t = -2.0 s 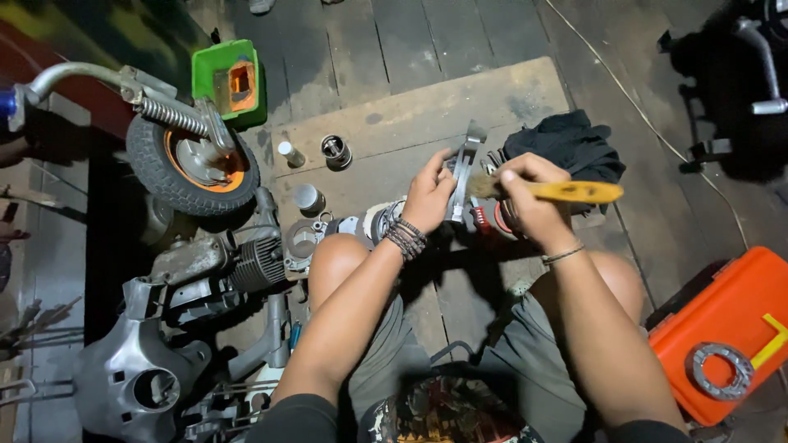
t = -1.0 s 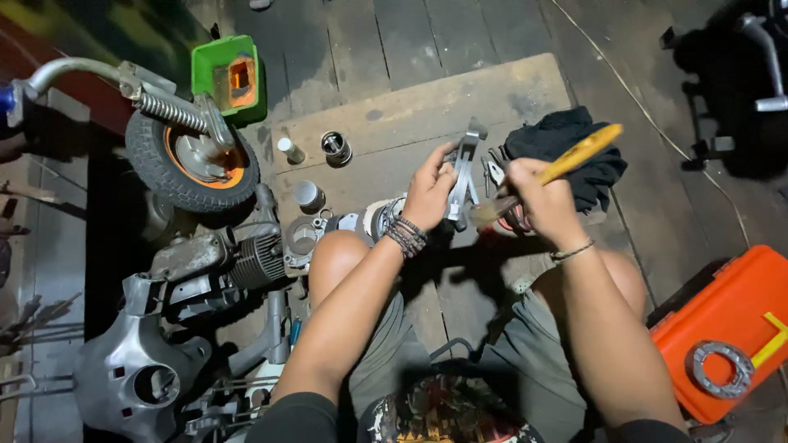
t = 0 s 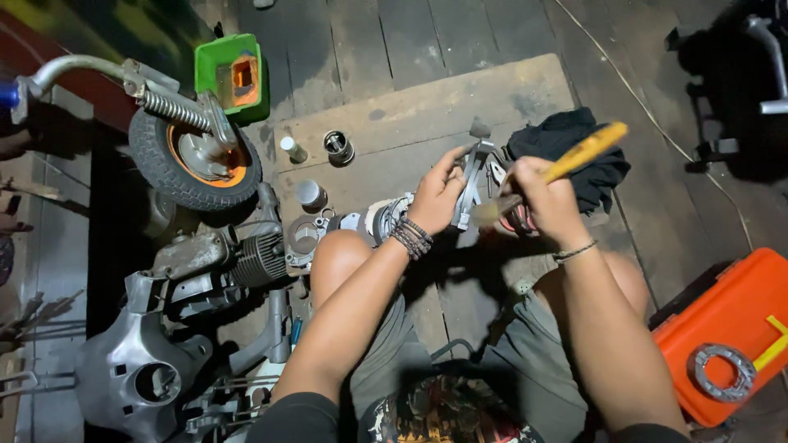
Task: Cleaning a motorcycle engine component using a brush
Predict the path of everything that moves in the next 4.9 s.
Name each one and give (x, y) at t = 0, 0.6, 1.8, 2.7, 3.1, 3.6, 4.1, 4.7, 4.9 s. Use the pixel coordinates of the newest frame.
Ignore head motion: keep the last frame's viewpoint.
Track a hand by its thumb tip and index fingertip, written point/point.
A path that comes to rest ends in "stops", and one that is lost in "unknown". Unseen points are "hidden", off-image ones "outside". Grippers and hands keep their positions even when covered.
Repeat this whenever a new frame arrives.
yellow-handled paintbrush: (550, 172) (528, 189) (548, 188) (561, 174) (539, 182) (545, 185) (550, 183) (548, 188) (534, 183)
curved grey metal brake shoe: (472, 182) (453, 169) (464, 178) (464, 175) (461, 171) (464, 174) (469, 178) (462, 171) (454, 169)
left hand: (457, 181)/(468, 150) (440, 174)/(444, 143) (452, 181)/(461, 152) (450, 182)/(457, 150) (447, 180)/(456, 150) (452, 181)/(461, 155) (454, 183)/(463, 155) (447, 180)/(456, 153) (443, 175)/(449, 145)
right hand: (515, 167)/(506, 185) (495, 167)/(495, 169) (520, 152)/(514, 157) (527, 146)/(520, 150) (507, 156)/(505, 158) (516, 157)/(518, 147) (522, 152)/(515, 152) (515, 155)/(511, 156) (506, 159)/(504, 162)

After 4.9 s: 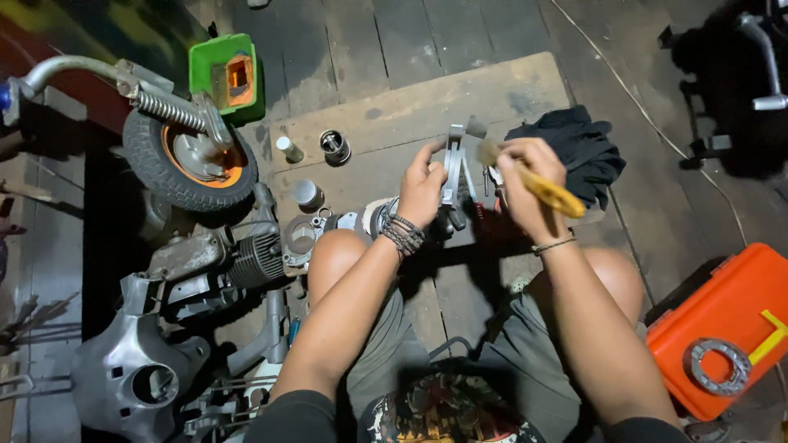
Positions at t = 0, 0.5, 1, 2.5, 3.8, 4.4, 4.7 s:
yellow-handled paintbrush: (532, 181) (533, 186) (514, 200) (526, 194) (567, 175) (555, 170) (556, 173)
curved grey metal brake shoe: (452, 167) (458, 168) (462, 170) (461, 170) (459, 175) (464, 180) (471, 182)
left hand: (441, 173)/(447, 144) (444, 175)/(451, 147) (445, 175)/(454, 145) (447, 172)/(452, 142) (447, 167)/(455, 133) (455, 173)/(468, 136) (461, 173)/(476, 137)
right hand: (504, 157)/(502, 160) (501, 158)/(497, 162) (479, 177)/(476, 176) (489, 169)/(488, 168) (520, 162)/(513, 177) (514, 161)/(503, 183) (515, 161)/(505, 180)

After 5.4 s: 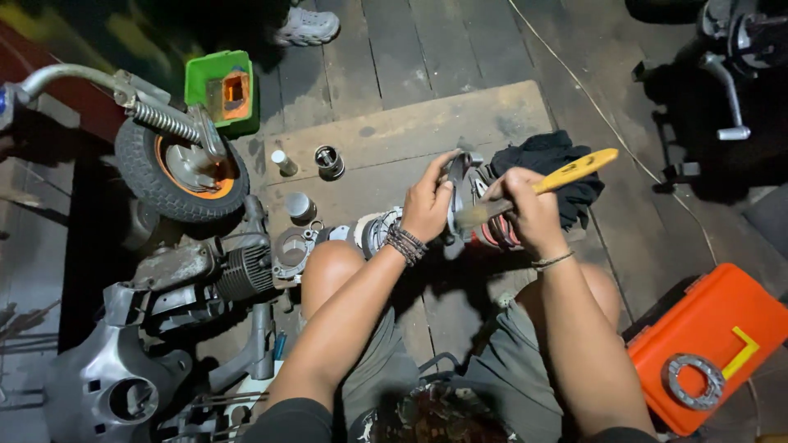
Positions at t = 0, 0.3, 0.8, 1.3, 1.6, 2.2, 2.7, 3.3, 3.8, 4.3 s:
yellow-handled paintbrush: (538, 187) (535, 194) (533, 168) (537, 172) (529, 174) (538, 171) (525, 169) (518, 176) (522, 183) (484, 197)
curved grey metal brake shoe: (458, 199) (450, 189) (452, 184) (453, 175) (451, 177) (454, 181) (450, 187) (444, 181) stops
left hand: (445, 185)/(456, 152) (439, 180)/(446, 147) (437, 175)/(443, 140) (441, 171)/(447, 136) (439, 174)/(447, 140) (442, 176)/(449, 141) (439, 177)/(447, 142) (436, 178)/(439, 147) (432, 182)/(433, 150) (432, 183)/(433, 152)
right hand: (504, 176)/(491, 198) (497, 178)/(489, 198) (486, 162)/(489, 177) (480, 167)/(473, 181) (474, 170)/(470, 185) (482, 166)/(484, 188) (475, 172)/(479, 188) (470, 173)/(468, 182) (482, 163)/(480, 164) (449, 182)/(447, 171)

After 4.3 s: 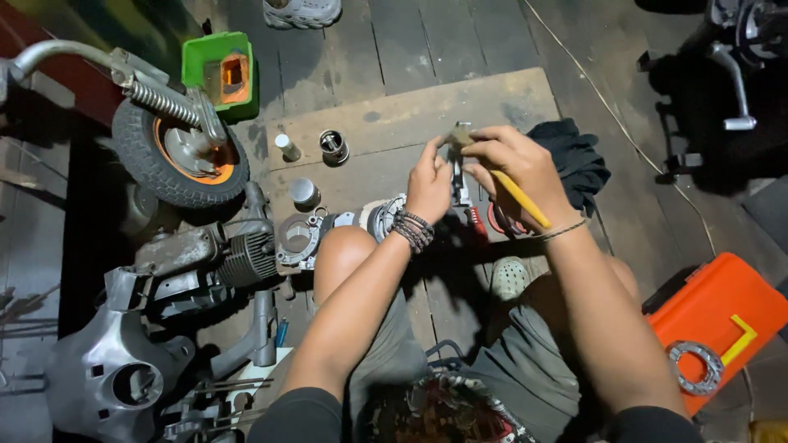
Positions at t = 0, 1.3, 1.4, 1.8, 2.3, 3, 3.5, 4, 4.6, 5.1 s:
yellow-handled paintbrush: (502, 180) (626, 123) (603, 126) (597, 120) (596, 124) (578, 140) (515, 173) (525, 144) (560, 140) (555, 152)
curved grey metal brake shoe: (457, 166) (474, 188) (475, 190) (477, 195) (477, 198) (469, 186) (468, 206) (462, 150) (432, 149) (444, 153)
left hand: (444, 167)/(446, 136) (457, 184)/(481, 151) (460, 185)/(483, 154) (461, 192)/(488, 164) (467, 192)/(490, 166) (454, 184)/(467, 158) (451, 202)/(476, 193) (449, 157)/(440, 136) (431, 141)/(427, 128) (440, 155)/(444, 141)
right hand: (467, 164)/(465, 154) (581, 96)/(562, 117) (569, 101)/(554, 128) (561, 112)/(559, 125) (574, 99)/(545, 141) (540, 115)/(535, 115) (486, 191)/(500, 202) (494, 144)/(502, 160) (517, 118)/(513, 129) (505, 136)/(492, 155)

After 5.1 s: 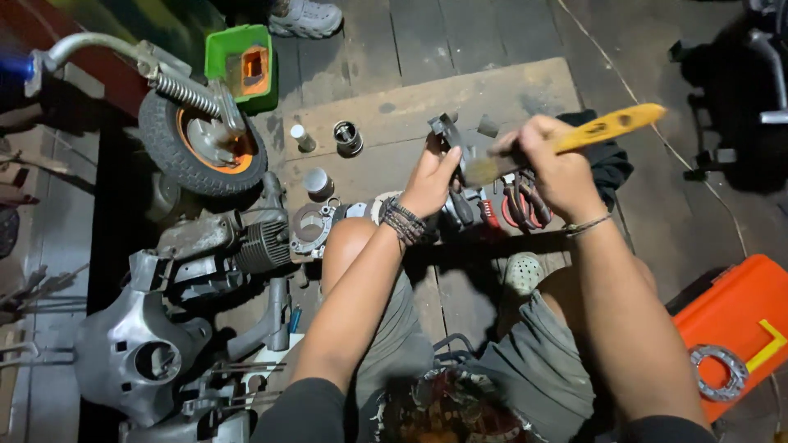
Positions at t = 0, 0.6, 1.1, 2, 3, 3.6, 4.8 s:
yellow-handled paintbrush: (564, 141) (560, 141) (549, 146) (553, 149) (544, 146) (556, 149) (539, 157)
curved grey metal brake shoe: (453, 145) (461, 158) (458, 154) (457, 151) (460, 155) stops
left hand: (449, 146)/(453, 133) (459, 155)/(462, 133) (460, 161)/(463, 145) (459, 159)/(464, 139) (459, 160)/(455, 130) (462, 161)/(460, 131) (454, 166)/(448, 146)
right hand: (512, 126)/(499, 145) (504, 126)/(501, 147) (498, 137)/(494, 153) (497, 138)/(492, 154) (491, 138)/(491, 155) (504, 132)/(496, 146) (508, 131)/(504, 137)

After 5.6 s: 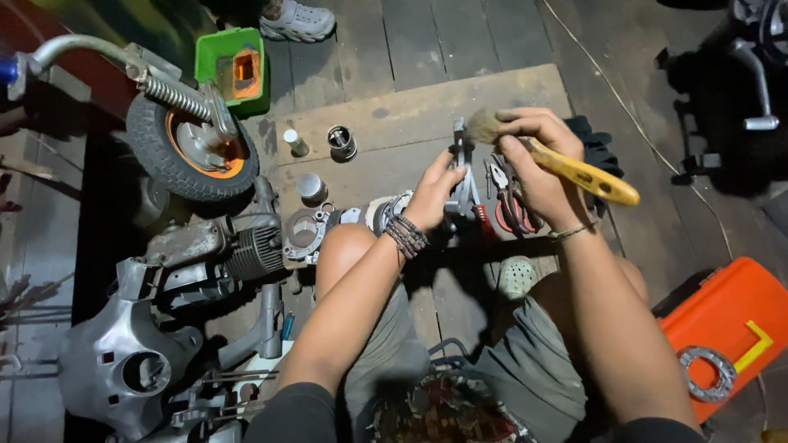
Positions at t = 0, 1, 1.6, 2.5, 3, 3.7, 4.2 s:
yellow-handled paintbrush: (552, 160) (585, 142) (585, 143) (559, 149) (548, 160) (554, 156) (554, 150)
curved grey metal brake shoe: (464, 166) (466, 168) (466, 173) (464, 168) (443, 154) stops
left hand: (465, 168)/(464, 142) (457, 168)/(462, 141) (456, 168)/(462, 140) (457, 166)/(458, 138) (441, 153)/(436, 125) (432, 151)/(419, 121) (432, 150)/(429, 124)
right hand: (503, 134)/(502, 131) (531, 116)/(525, 118) (536, 112)/(530, 110) (505, 130)/(505, 130) (488, 156)/(485, 155) (499, 154)/(487, 164) (496, 146)/(492, 143)

